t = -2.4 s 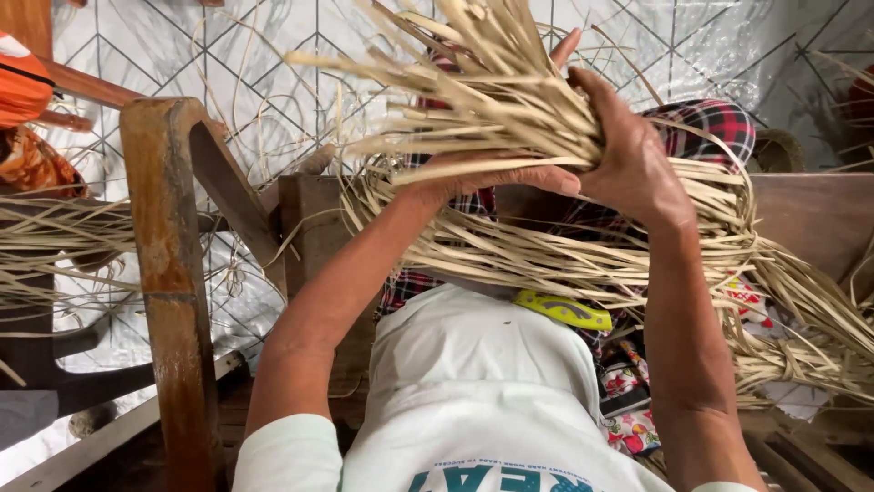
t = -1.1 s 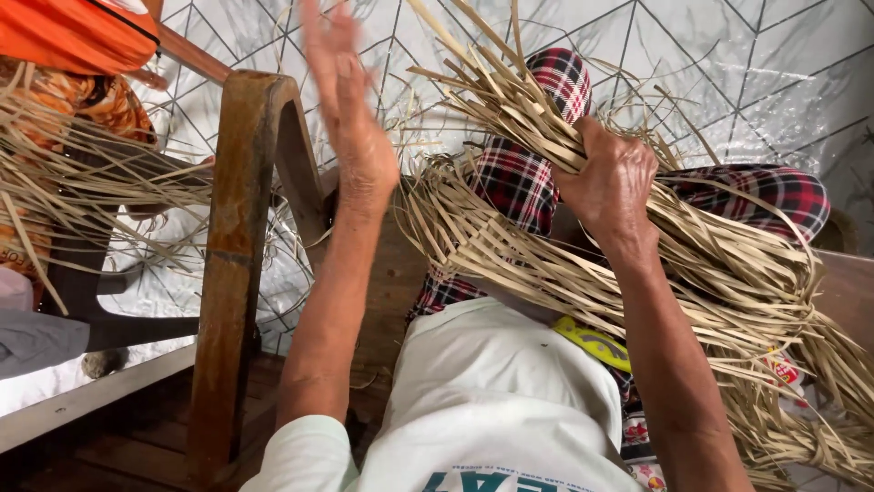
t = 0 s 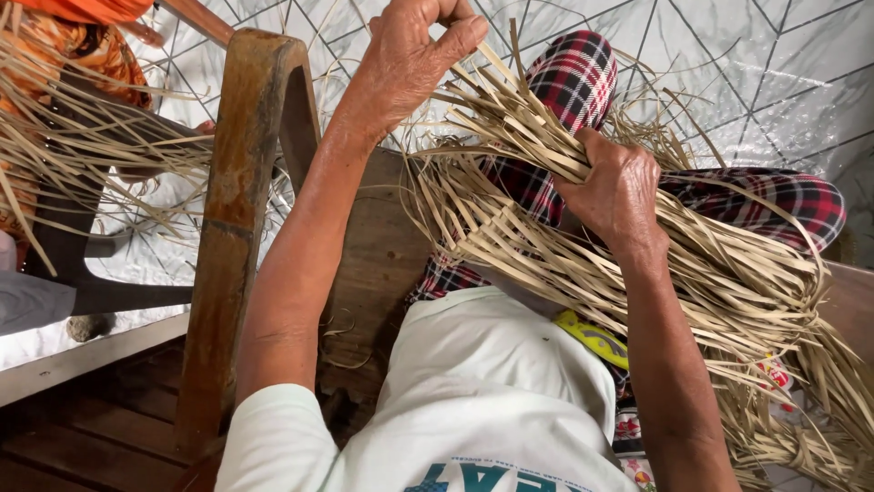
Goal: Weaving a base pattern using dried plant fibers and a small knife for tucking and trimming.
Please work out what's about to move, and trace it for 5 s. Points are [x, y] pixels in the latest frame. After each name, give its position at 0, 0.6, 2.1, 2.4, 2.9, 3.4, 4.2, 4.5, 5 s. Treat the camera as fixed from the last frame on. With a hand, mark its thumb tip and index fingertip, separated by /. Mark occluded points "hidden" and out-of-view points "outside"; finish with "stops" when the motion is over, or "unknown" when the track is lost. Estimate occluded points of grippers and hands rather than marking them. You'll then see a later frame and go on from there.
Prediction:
bundle of dried plant fibers: [628, 198] [622, 199] [620, 191] [626, 195] [626, 195] [622, 178] [659, 184] stops
single dried fiber strip: [492, 57] [487, 64] hidden [324, 93] [333, 131] [405, 155] [524, 194] [384, 186] [469, 184]
left hand: [475, 40]/[479, 17] [491, 71]/[451, 74] [141, 43]/[99, 25] [443, 99]/[451, 96] [436, 84]/[429, 117] outside/[10, 128] [520, 206]/[513, 209] [341, 128]/[353, 131] [473, 164]/[477, 158]
right hand: [557, 178]/[576, 144] [557, 179]/[576, 160] [555, 185]/[566, 151] [564, 182]/[578, 173] [563, 179]/[575, 161] [558, 165]/[574, 137] [544, 222]/[543, 219] [713, 158]/[690, 155] [520, 225]/[581, 138]

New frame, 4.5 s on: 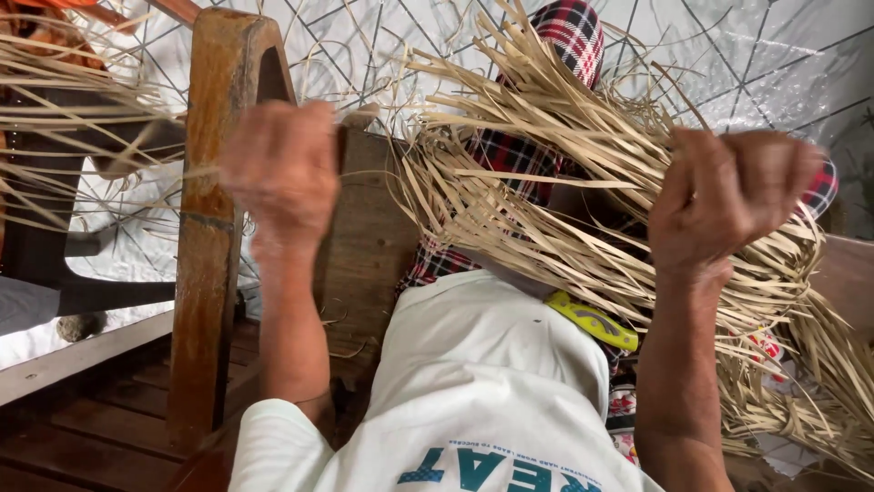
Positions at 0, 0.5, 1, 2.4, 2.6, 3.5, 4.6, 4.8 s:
single dried fiber strip: [358, 172] [447, 167] [498, 224] [535, 303] [559, 304] [592, 230] [518, 186] [513, 184]
left hand: [308, 111]/[322, 114] [451, 145]/[454, 139] [494, 201]/[503, 196] [549, 203]/[561, 196] [584, 210]/[605, 182] [584, 226]/[599, 188] [346, 48]/[365, 53] [326, 35]/[352, 39]
right hand: [702, 130]/[678, 128] [501, 208]/[563, 113] [523, 220]/[474, 254] [542, 284]/[543, 300] [555, 285]/[563, 297] [596, 230]/[590, 233] [674, 292]/[670, 291] [680, 296]/[673, 298]

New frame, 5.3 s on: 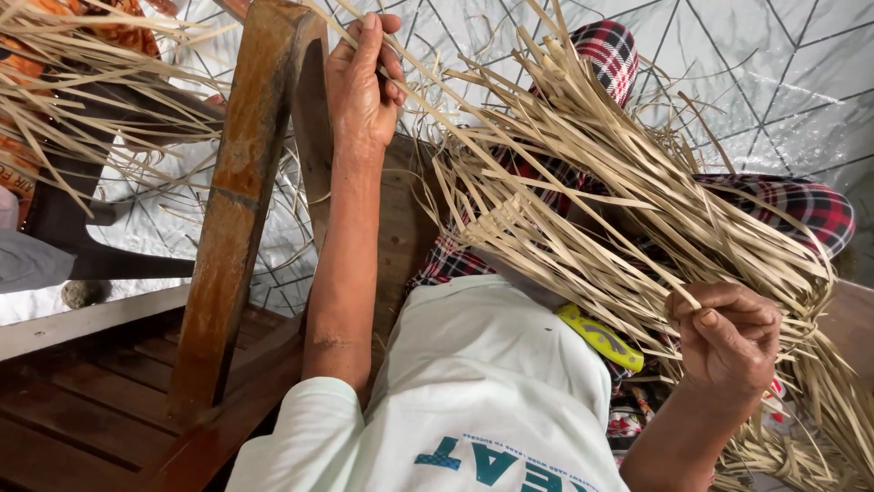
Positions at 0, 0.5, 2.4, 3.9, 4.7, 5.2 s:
partly woven fiber base: [500, 221] [500, 221] [513, 217] [476, 225] stops
single dried fiber strip: [546, 186] [554, 185] [516, 210] [471, 211] [541, 187] [448, 199]
left hand: [369, 25]/[396, 29] [361, 24]/[387, 26] [508, 213]/[513, 201] [457, 219]/[445, 229] [454, 220]/[444, 232] [458, 221]/[458, 227]
right hand: [705, 316]/[692, 303] [738, 343]/[730, 349] [525, 224]/[523, 226] [492, 193]/[506, 195] unknown

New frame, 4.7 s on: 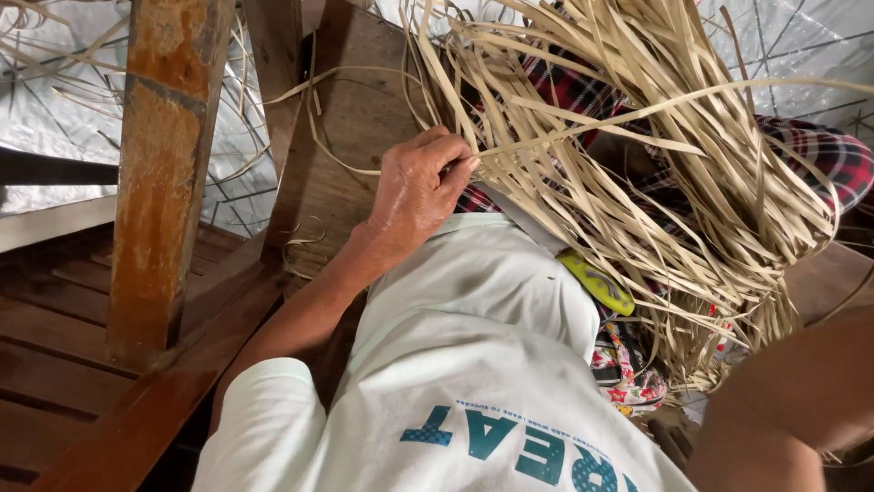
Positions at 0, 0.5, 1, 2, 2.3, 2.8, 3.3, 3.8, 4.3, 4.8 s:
partly woven fiber base: [503, 171] [504, 173] [518, 173] [528, 168] [518, 154] [537, 143] [545, 150] [542, 148] [537, 164] [542, 163]
single dried fiber strip: [601, 123] [480, 129] [495, 100] [480, 81] [507, 97] [501, 122] [522, 209] [517, 196] [523, 217] [531, 214]
left hand: [478, 156]/[464, 171] [485, 159]/[484, 166] [494, 152]/[496, 157] [503, 129]/[502, 115] [502, 125]/[499, 132] [514, 129]/[524, 126] [518, 133]/[515, 137] [523, 136]/[515, 145] [529, 153]/[533, 148] [528, 155]/[520, 162]

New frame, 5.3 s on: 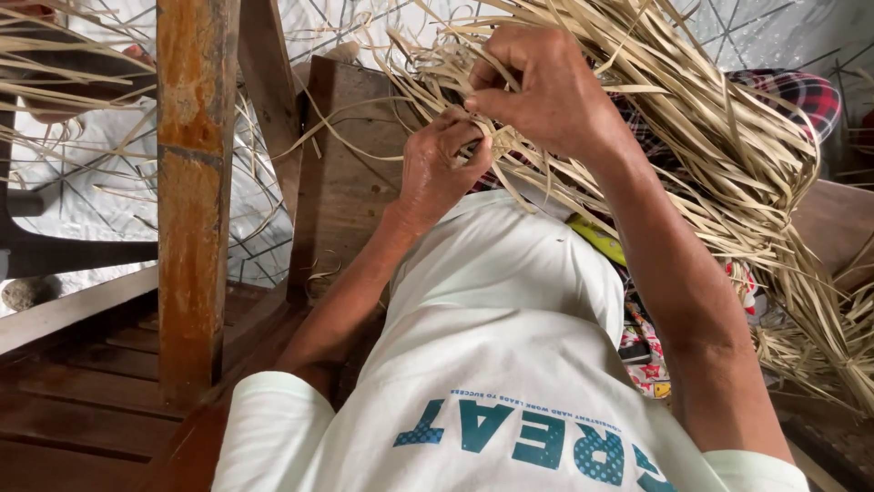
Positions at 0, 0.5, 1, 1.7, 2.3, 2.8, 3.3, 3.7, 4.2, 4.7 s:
partly woven fiber base: [508, 142] [506, 139] [510, 138] [508, 142] [520, 144] [520, 148] stops
left hand: [485, 136]/[478, 148] [486, 130]/[483, 136] [487, 125]/[487, 124] [500, 134]/[493, 138] [498, 131]/[493, 138] [505, 142]/[502, 136] [505, 131]/[505, 132] [510, 120]/[507, 120] [505, 124]/[502, 123] [508, 131]/[504, 130]
right hand: [474, 98]/[483, 102] [504, 186]/[501, 173] [557, 186]/[564, 169] [516, 143]/[518, 142] [526, 116]/[529, 98] [490, 115]/[501, 107] [527, 186]/[535, 177] [534, 185]/[538, 175] [542, 147]/[540, 138] [520, 138]/[537, 154]

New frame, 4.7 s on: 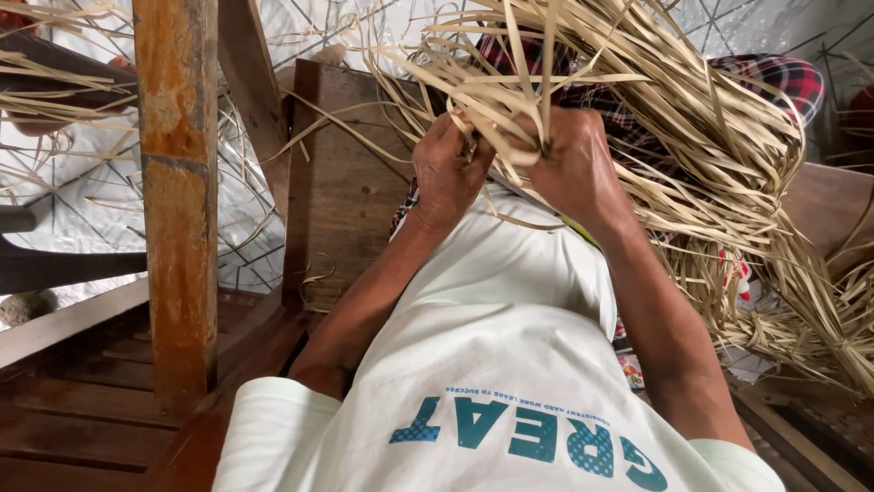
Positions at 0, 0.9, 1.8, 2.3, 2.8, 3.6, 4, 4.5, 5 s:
left hand: [490, 128]/[485, 127] [486, 130]/[490, 122] [492, 141]/[493, 139] [501, 142]/[496, 139] [481, 131]/[478, 136] [493, 127]/[494, 120] [498, 120]/[489, 106] [504, 124]/[498, 117] [502, 121]/[497, 109]
right hand: [502, 134]/[519, 150] [521, 148]/[525, 162] [486, 96]/[512, 106] [476, 110]/[489, 104] [500, 147]/[509, 152] [556, 201]/[555, 172] [534, 121]/[528, 118] [525, 143]/[522, 145] [519, 158]/[515, 150]

